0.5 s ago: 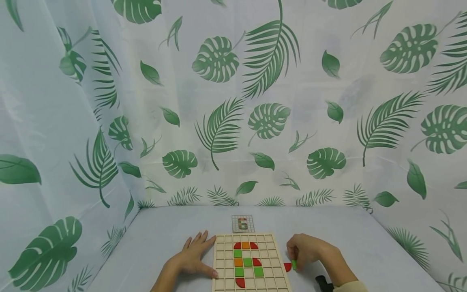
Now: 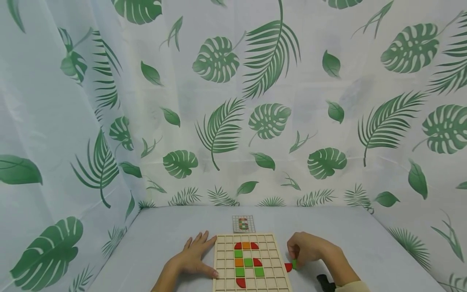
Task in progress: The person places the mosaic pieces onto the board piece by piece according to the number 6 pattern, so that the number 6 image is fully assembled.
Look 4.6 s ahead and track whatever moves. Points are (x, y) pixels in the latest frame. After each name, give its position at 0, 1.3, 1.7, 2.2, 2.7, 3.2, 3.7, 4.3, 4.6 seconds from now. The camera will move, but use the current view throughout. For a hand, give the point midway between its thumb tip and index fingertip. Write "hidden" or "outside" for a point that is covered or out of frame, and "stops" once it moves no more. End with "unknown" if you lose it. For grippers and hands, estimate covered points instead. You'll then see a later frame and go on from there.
green square mosaic tile: (295, 264) (283, 255) (275, 250) (266, 246) (259, 250) (253, 262) (250, 273) (250, 278) (250, 280)
right hand: (303, 262) (288, 253) (280, 248) (271, 244) (264, 248) (259, 259) (256, 269) (256, 275) (256, 276)

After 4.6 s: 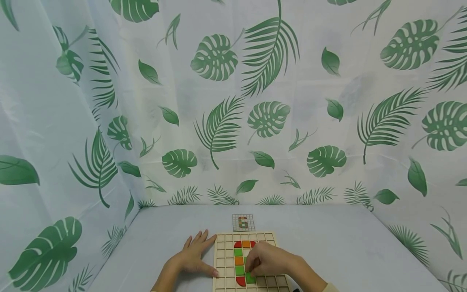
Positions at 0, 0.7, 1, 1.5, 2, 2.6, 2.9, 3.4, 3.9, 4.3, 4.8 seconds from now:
red quarter-circle mosaic tile: (288, 265) (288, 265) (288, 265) (288, 265) (288, 265) (287, 264) (286, 258) (271, 257) (261, 273) (260, 278) hidden
right hand: (256, 275) (256, 278) (257, 278) (267, 255) (292, 258) (296, 263) (293, 257) (278, 256) (268, 271) (267, 275) unknown

